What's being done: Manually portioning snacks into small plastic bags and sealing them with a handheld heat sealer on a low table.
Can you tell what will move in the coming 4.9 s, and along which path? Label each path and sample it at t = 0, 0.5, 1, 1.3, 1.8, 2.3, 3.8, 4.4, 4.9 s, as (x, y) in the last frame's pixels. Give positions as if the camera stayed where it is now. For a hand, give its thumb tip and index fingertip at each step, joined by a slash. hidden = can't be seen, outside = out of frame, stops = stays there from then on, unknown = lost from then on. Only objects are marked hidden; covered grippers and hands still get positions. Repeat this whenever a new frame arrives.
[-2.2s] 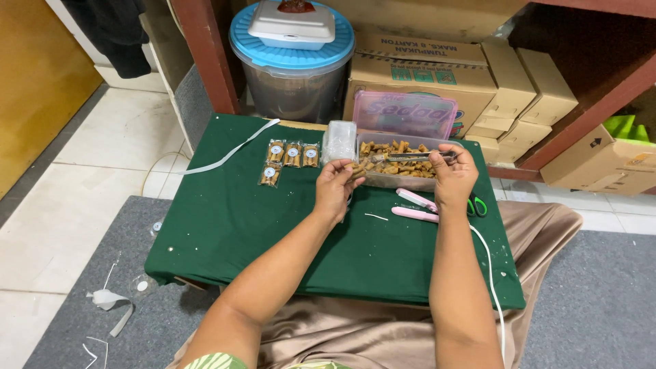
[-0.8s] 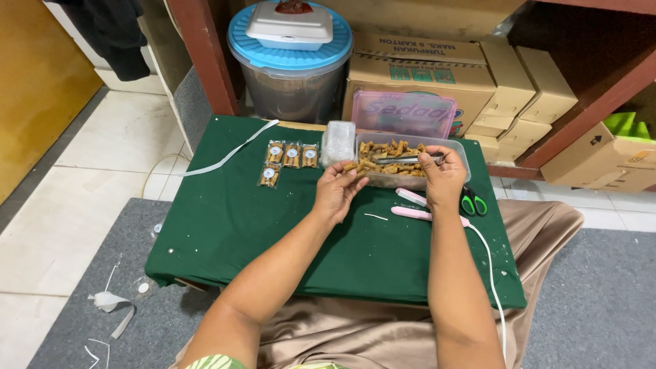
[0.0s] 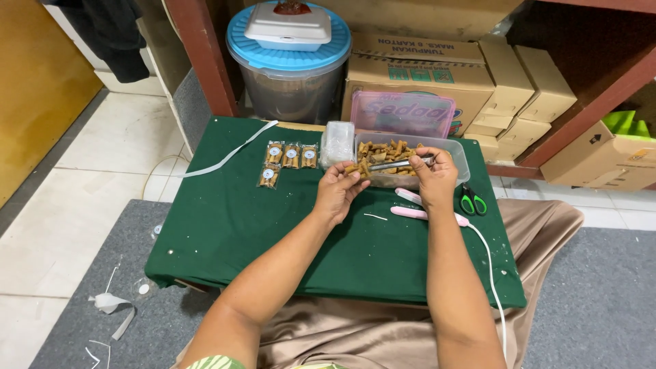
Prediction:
metal tongs: (399, 164) (418, 152) (401, 158) (395, 158) (384, 165) (413, 155) (415, 155) (412, 156) (395, 158)
left hand: (357, 175)/(350, 164) (345, 166)/(340, 163) stops
right hand: (410, 155)/(420, 149) (425, 150)/(438, 145) (395, 161)/(407, 154) (393, 160)/(403, 153) (380, 168)/(387, 159) (408, 156)/(418, 149) (410, 156)/(421, 151) (405, 158)/(415, 150) (389, 161)/(397, 153)

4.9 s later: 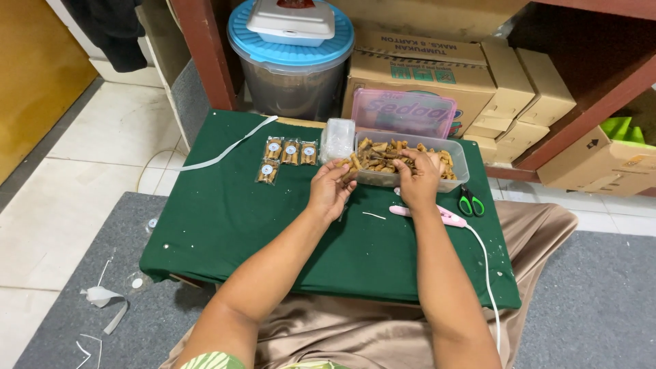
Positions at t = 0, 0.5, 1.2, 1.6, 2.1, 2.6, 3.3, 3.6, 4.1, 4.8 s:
metal tongs: (398, 157) (410, 153) (413, 151) (408, 153) (407, 153) (408, 152) (406, 154) (408, 155) (407, 156) (398, 162)
left hand: (347, 165)/(339, 161) (346, 165)/(338, 162) (354, 171)/(344, 164) (354, 171)/(346, 165) (356, 172)/(348, 165) (357, 172)/(349, 165) (352, 168)/(343, 163) (352, 169)/(341, 162) (350, 169)/(340, 161) (357, 174)/(346, 165)
right hand: (391, 160)/(400, 151) (421, 152)/(430, 148) (431, 148)/(436, 147) (426, 149)/(431, 148) (425, 149)/(430, 148) (428, 149)/(432, 148) (426, 151)/(431, 149) (425, 150)/(431, 149) (426, 150)/(431, 149) (413, 155)/(421, 151)

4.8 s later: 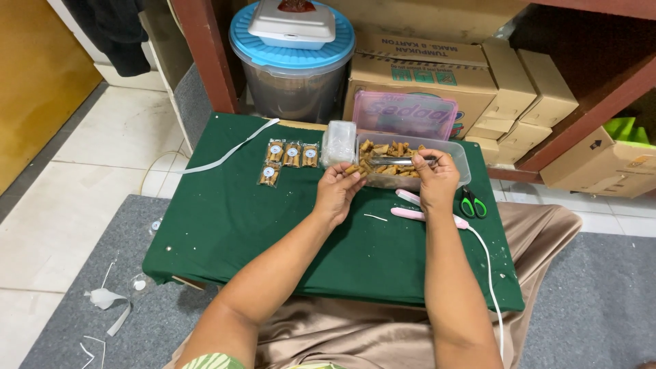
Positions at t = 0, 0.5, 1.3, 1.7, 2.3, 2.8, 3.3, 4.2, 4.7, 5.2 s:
small clear plastic snack bag: (357, 169) (355, 167) (355, 167) (356, 165) (360, 169) (372, 174) (372, 186) (373, 188) (374, 190) (374, 193)
metal tongs: (400, 161) (400, 161) (400, 163) (420, 153) (407, 163) stops
left hand: (359, 173)/(348, 165) (355, 172)/(346, 165) (355, 170)/(345, 164) (354, 169)/(345, 166) (360, 173)/(351, 166) (375, 181)/(367, 168) (371, 176)/(371, 172) stops
right hand: (415, 154)/(422, 150) (415, 154)/(422, 150) (414, 154)/(422, 151) (430, 150)/(442, 150) (399, 164)/(406, 159) (384, 170)/(384, 171) (380, 175)/(381, 178) (379, 178)/(383, 177) (380, 177)/(381, 170) (382, 177)/(383, 170)

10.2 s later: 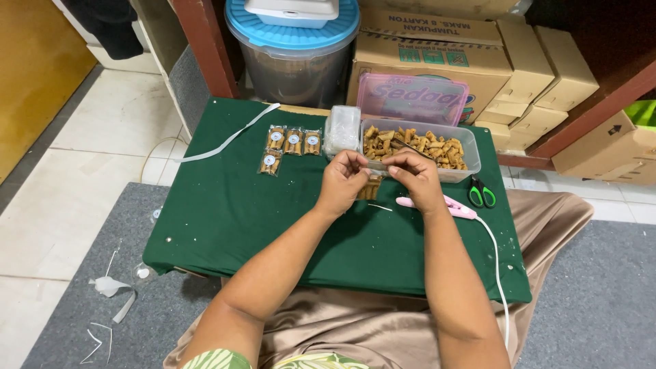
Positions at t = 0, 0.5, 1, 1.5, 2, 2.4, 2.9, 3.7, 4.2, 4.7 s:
left hand: (371, 173)/(367, 163) (372, 174)/(371, 163) (374, 177)/(374, 168) (370, 171)/(370, 173) (371, 174)/(370, 176) (370, 174)/(369, 177) (367, 173)/(366, 176) (365, 171)/(363, 173) (372, 176)/(368, 175) (370, 178)/(368, 176)
right hand: (391, 172)/(385, 163) (383, 176)/(384, 176) (380, 174)/(381, 176) (377, 173)/(377, 175) (375, 175)/(376, 174) (375, 175)/(377, 175) (377, 176)/(380, 174) (377, 173)/(377, 163) (377, 173)/(376, 174) (374, 174)/(373, 175)

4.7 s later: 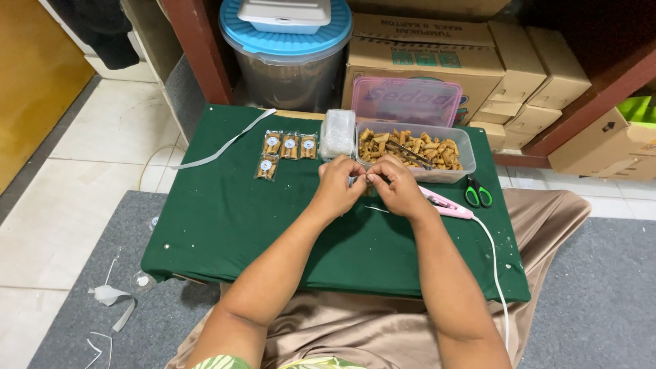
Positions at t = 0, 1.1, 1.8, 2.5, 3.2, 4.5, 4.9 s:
small clear plastic snack bag: (367, 184) (367, 183) (367, 182) (376, 171) (371, 172) stops
left hand: (365, 180)/(363, 177) (362, 179)/(357, 176) (355, 177)/(351, 174) (368, 177)/(363, 153) (366, 164)/(366, 158) (368, 170)/(364, 161) (368, 170)/(365, 159)
right hand: (369, 176)/(368, 177) (369, 174)/(370, 176) (371, 174)/(372, 176) (391, 161)/(389, 164) (382, 163)/(381, 165) (380, 165)/(380, 164) (385, 161)/(380, 160)

